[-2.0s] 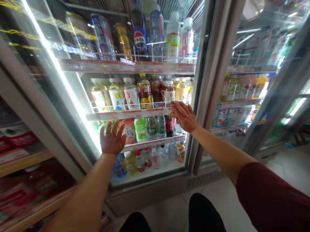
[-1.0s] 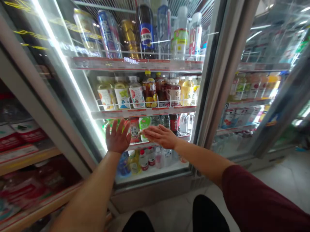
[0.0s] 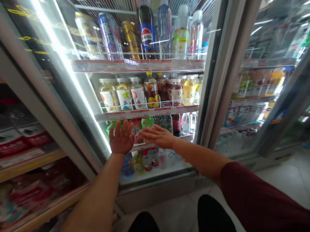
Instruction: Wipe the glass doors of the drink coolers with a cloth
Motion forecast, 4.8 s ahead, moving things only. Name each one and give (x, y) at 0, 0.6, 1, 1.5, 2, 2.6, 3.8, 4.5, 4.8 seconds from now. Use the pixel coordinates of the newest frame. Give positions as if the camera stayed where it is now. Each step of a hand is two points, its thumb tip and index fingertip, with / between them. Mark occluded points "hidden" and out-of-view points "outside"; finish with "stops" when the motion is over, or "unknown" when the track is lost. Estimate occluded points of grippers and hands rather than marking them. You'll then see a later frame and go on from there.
small beige cloth: (142, 135) (160, 136) (172, 130) (186, 124) (183, 112) (157, 99) (139, 111) (134, 122) (122, 124)
left hand: (133, 133)/(132, 123) (133, 134)/(132, 123) (132, 134)/(131, 123) (131, 134)/(130, 123) (132, 134)/(132, 123) (133, 133)/(132, 124) (146, 125)/(150, 114) (141, 127)/(136, 113) (128, 132)/(121, 117)
right hand: (151, 140)/(140, 140) (167, 139)/(158, 136) (178, 136)/(170, 133) (188, 129)/(185, 121) (185, 116)/(184, 104) (161, 110)/(154, 97) (181, 121)/(175, 114) stops

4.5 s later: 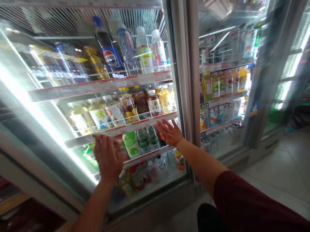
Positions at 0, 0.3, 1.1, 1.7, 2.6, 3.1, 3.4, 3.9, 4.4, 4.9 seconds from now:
small beige cloth: (108, 143) (95, 148) (92, 127) (108, 125) (117, 117) (123, 121) (119, 118) (113, 114) (123, 123) (125, 138)
left hand: (119, 147)/(109, 133) (105, 154)/(92, 142) (104, 138)/(93, 125) (114, 135)/(109, 121) (122, 130)/(122, 116) (125, 133)/(128, 120) (121, 131)/(126, 118) (120, 130)/(121, 116) (124, 134)/(128, 122) (122, 145)/(127, 134)

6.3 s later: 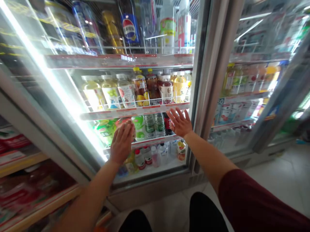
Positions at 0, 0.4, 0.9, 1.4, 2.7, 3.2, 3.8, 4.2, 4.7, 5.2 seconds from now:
small beige cloth: (129, 128) (123, 125) (123, 134) (127, 137) (126, 109) (131, 110) (146, 116) (147, 113) (138, 121) (132, 120)
left hand: (128, 134)/(131, 124) (125, 133)/(126, 121) (126, 142)/(124, 130) (129, 143)/(125, 132) (131, 124)/(128, 110) (133, 121)/(134, 108) (144, 123)/(151, 112) (143, 119)/(149, 107) (135, 126)/(141, 115) (128, 125)/(137, 116)

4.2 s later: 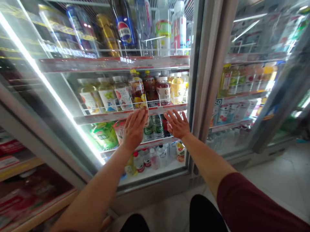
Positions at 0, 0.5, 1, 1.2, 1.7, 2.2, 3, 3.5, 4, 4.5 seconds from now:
small beige cloth: (144, 115) (135, 123) (129, 123) (110, 104) (118, 112) (121, 109) (124, 96) (118, 103) (133, 97) (134, 84)
left hand: (140, 121)/(146, 110) (132, 128)/(138, 118) (125, 128)/(133, 118) (116, 119)/(117, 105) (123, 124)/(123, 111) (124, 120)/(123, 106) (127, 114)/(129, 98) (123, 116)/(122, 101) (138, 114)/(138, 99) (138, 104)/(138, 88)
right hand: (168, 124)/(163, 114) (168, 124)/(163, 115) (168, 124)/(163, 115) (168, 124)/(163, 115) (168, 123)/(163, 114) (168, 124)/(163, 115) (168, 124)/(163, 115) (175, 109)/(176, 95) stops

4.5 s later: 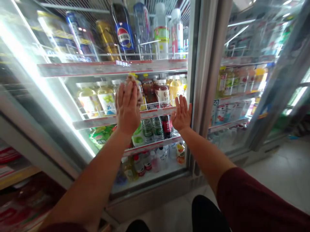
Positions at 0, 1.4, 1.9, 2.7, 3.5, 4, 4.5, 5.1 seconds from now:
small beige cloth: (134, 87) (116, 101) (117, 112) (107, 115) (107, 144) (112, 139) (124, 130) (133, 103)
left hand: (138, 107)/(138, 91) (124, 117)/(123, 101) (121, 124)/(121, 110) (114, 129)/(111, 115) (114, 149)/(107, 136) (120, 146)/(113, 134) (129, 137)/(126, 124) (137, 118)/(135, 105)

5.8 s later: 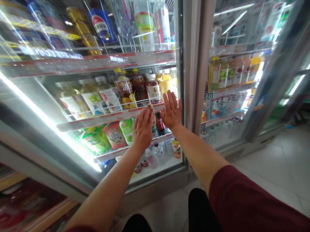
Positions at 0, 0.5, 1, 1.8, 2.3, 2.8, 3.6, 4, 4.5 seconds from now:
small beige cloth: (149, 111) (157, 110) (153, 117) (114, 110) (102, 115) (98, 126) (92, 134) (93, 147) (110, 134)
left hand: (148, 122)/(151, 109) (154, 119)/(159, 106) (150, 126)/(155, 114) (122, 124)/(119, 111) (112, 130)/(108, 117) (106, 137)/(103, 125) (99, 142)/(93, 130) (100, 148)/(89, 137) (113, 139)/(107, 126)

